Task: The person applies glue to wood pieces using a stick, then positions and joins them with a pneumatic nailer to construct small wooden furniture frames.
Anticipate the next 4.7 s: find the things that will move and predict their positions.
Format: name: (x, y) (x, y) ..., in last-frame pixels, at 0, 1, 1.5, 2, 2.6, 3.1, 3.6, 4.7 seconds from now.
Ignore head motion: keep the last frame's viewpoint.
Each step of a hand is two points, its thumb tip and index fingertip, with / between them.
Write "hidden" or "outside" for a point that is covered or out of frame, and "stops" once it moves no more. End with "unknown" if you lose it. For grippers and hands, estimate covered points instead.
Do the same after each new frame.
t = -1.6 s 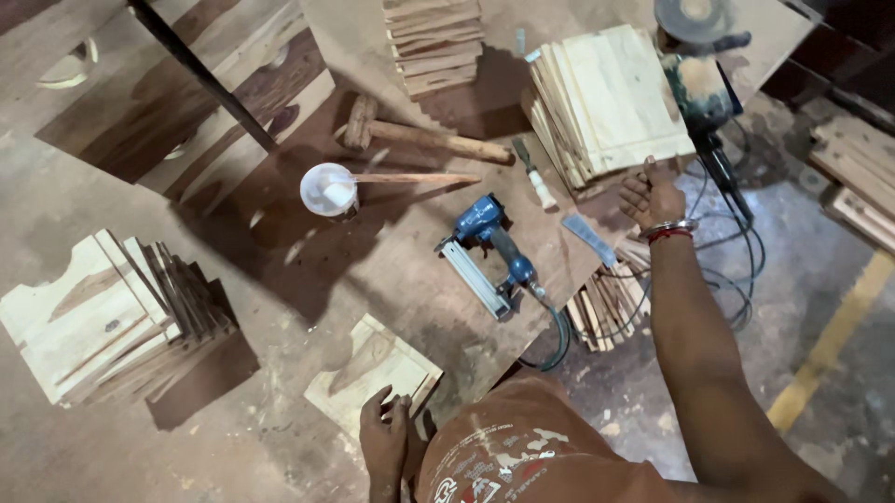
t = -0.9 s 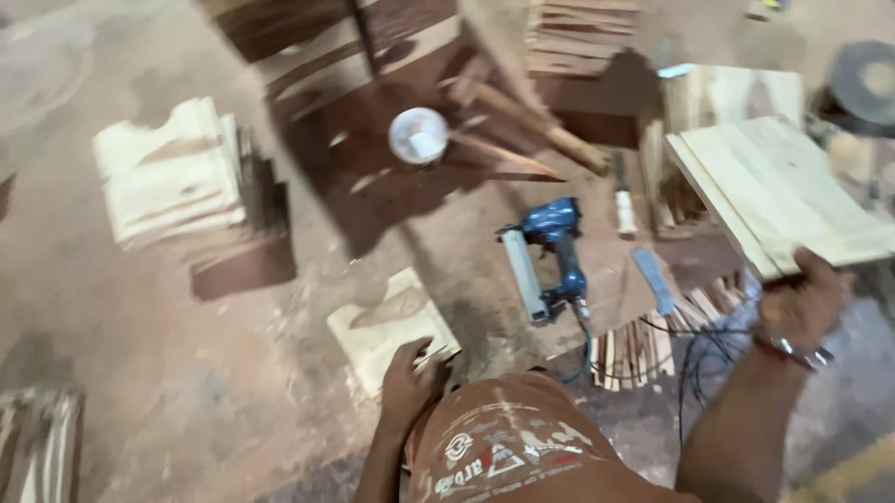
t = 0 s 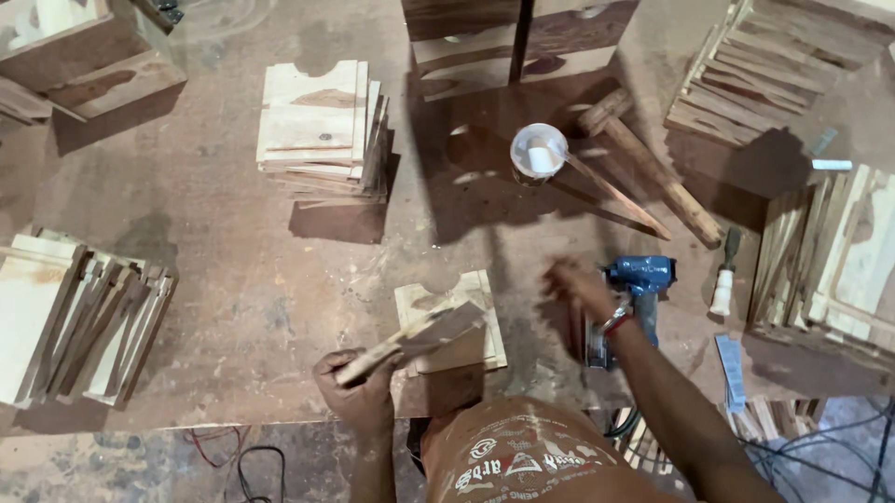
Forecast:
grooved rectangular wooden panel: (417, 340) (471, 307) (476, 303) (467, 300) (473, 297) (473, 304) stops
wooden glue stick: (615, 194) (629, 154) (627, 165) (620, 227) (578, 297) (554, 302) (570, 314) (575, 290)
left hand: (391, 356)/(348, 353) (461, 333)/(447, 317) (465, 330)/(451, 313) (462, 327)/(444, 311) (466, 337)/(457, 300) (469, 344)/(458, 303) (470, 345)/(460, 305) (475, 352)/(463, 308)
right hand: (554, 271)/(549, 270) (596, 163)/(582, 160) (610, 174)/(601, 162) (620, 230)/(618, 230) (575, 306)/(575, 285) (554, 305)/(555, 287) (580, 319)/(579, 300) (586, 292)/(584, 270)

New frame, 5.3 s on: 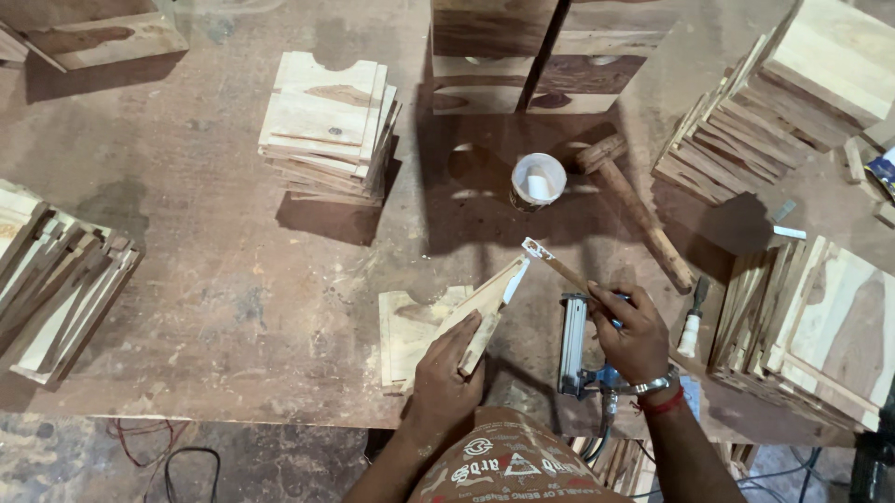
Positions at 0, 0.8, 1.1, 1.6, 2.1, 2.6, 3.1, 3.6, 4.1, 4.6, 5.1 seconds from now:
grooved rectangular wooden panel: (484, 312) (481, 313) (479, 315) (473, 312) (471, 308) (470, 305) (474, 304) (470, 306) (466, 304) stops
wooden glue stick: (598, 299) (597, 322) (587, 323) (581, 332) (591, 356) (551, 358) (575, 347) (571, 315) (571, 297) (562, 379) (548, 362)
right hand: (589, 305)/(591, 282) (592, 334)/(588, 312) (591, 335)/(584, 314) (582, 340)/(577, 320) (595, 366)/(585, 347) (547, 373)/(545, 349) (588, 368)/(580, 345) (582, 337)/(574, 313) (584, 319)/(573, 292) (582, 395)/(565, 372) (564, 377)/(546, 360)

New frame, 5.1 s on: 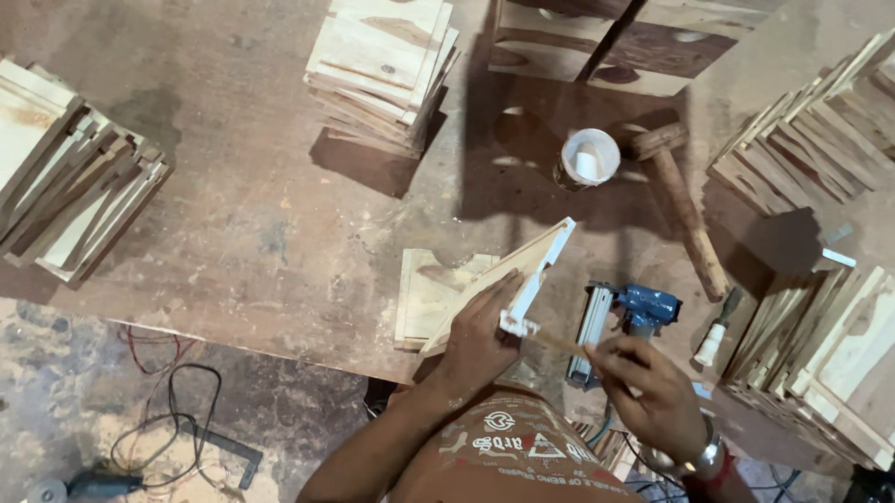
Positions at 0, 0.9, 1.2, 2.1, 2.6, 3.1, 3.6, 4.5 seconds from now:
wooden glue stick: (587, 354) (610, 332) (611, 330) (656, 288) (646, 280) (633, 271) (633, 293) (652, 280)
right hand: (600, 371)/(586, 351) (613, 352)/(615, 326) (617, 352)/(616, 327) (659, 312)/(662, 288) (649, 300)/(648, 276) (634, 290)/(633, 262) (628, 306)/(632, 281) (652, 294)/(651, 272)

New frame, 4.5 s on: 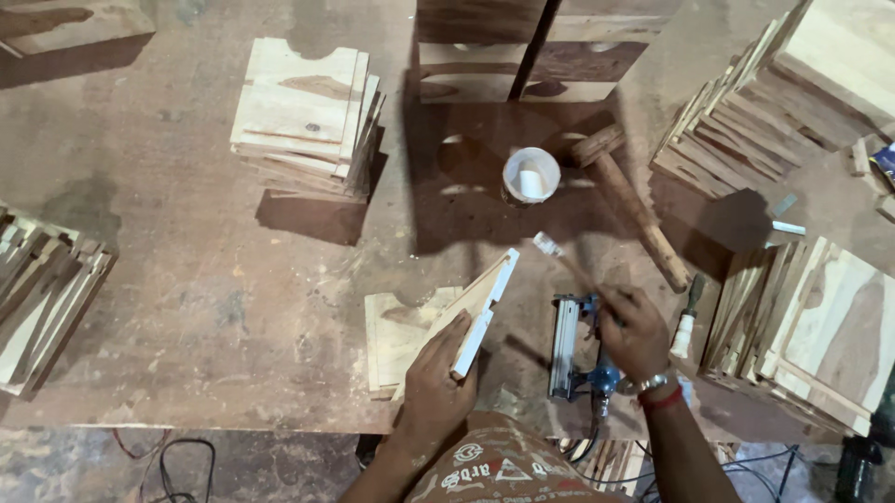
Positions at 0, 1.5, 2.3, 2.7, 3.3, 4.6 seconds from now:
grooved rectangular wooden panel: (470, 307) (412, 307) (545, 274) (549, 346) (514, 327) (488, 320)
wooden glue stick: (598, 291) (558, 221) stops
left hand: (470, 358)/(466, 315) (391, 305)/(385, 296) (440, 213)/(433, 207) (429, 392)/(430, 329) (448, 390)/(434, 327) (461, 383)/(440, 326)
right hand: (602, 303)/(598, 282) (578, 281)/(579, 255) (535, 342)/(541, 324) (540, 390)/(547, 392) (515, 377)/(522, 366) (482, 372)/(491, 365)

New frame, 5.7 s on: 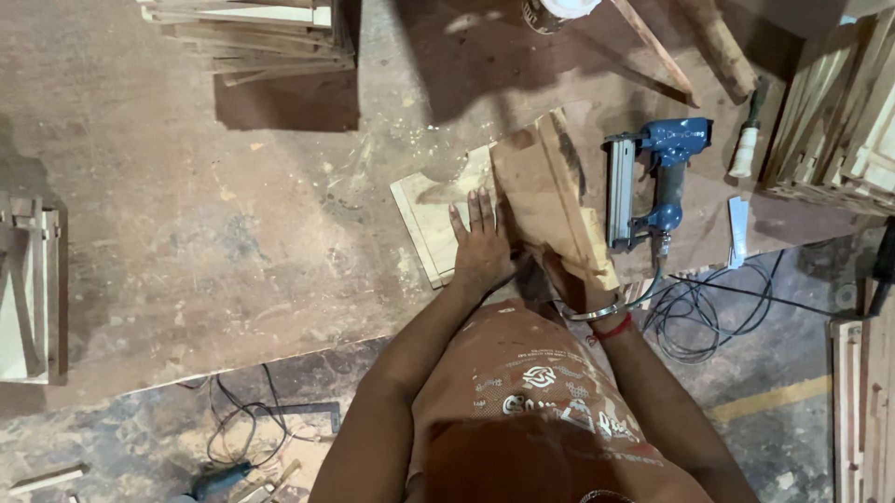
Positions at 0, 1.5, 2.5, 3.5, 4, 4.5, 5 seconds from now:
grooved rectangular wooden panel: (548, 196) (540, 190) (559, 210) (534, 188) (535, 183) (535, 173) (533, 172)
blue pneumatic nailer: (653, 179) (653, 179) (653, 179) (685, 164) (691, 216) (677, 248) (683, 253)
left hand: (528, 252)/(495, 200) (523, 256)/(496, 200) (614, 206)/(608, 129) (620, 255)/(598, 234) (621, 252)/(602, 231) (628, 243)/(612, 226) (621, 242)/(603, 228)
right hand: (557, 270)/(546, 250) (547, 265)/(539, 241) (569, 238)/(549, 212) (638, 184)/(674, 161) (629, 221)/(629, 215) (603, 250)/(592, 250) (600, 254)/(590, 253)

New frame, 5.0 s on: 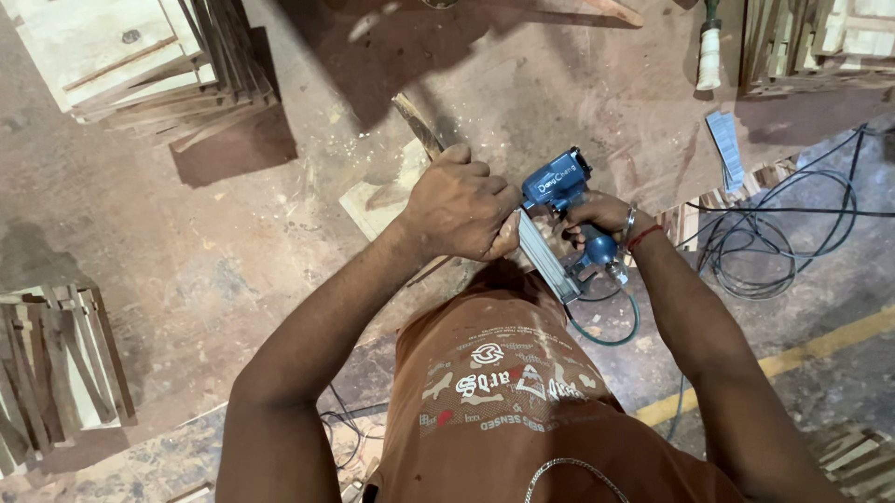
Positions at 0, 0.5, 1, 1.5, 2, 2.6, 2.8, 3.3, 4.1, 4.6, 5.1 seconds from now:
grooved rectangular wooden panel: (447, 162) (447, 164) (446, 165) (446, 165) (444, 163) (449, 170) (444, 171) (460, 217) stops
blue pneumatic nailer: (568, 221) (566, 224) (566, 224) (566, 224) (566, 222) (571, 221) (565, 225) (539, 197) (486, 147) (482, 148) (488, 153)
left hand: (510, 220)/(492, 210) (513, 226)/(495, 210) (512, 225)/(490, 211) (510, 226)/(491, 212) (513, 226)/(489, 213) (520, 235)/(516, 205) (512, 238)/(511, 203) (412, 179)/(396, 158) (412, 184)/(403, 164) (411, 190)/(403, 164) (411, 191)/(406, 168)
right hand: (569, 222)/(560, 223) (566, 223)/(559, 226) (566, 225)/(556, 225) (566, 224)/(559, 226) (565, 222)/(560, 223) (576, 220)/(565, 217) (573, 225)/(561, 221) (548, 206)/(538, 203) (505, 172)/(496, 170) (506, 172)/(494, 169) (511, 177)/(501, 175)

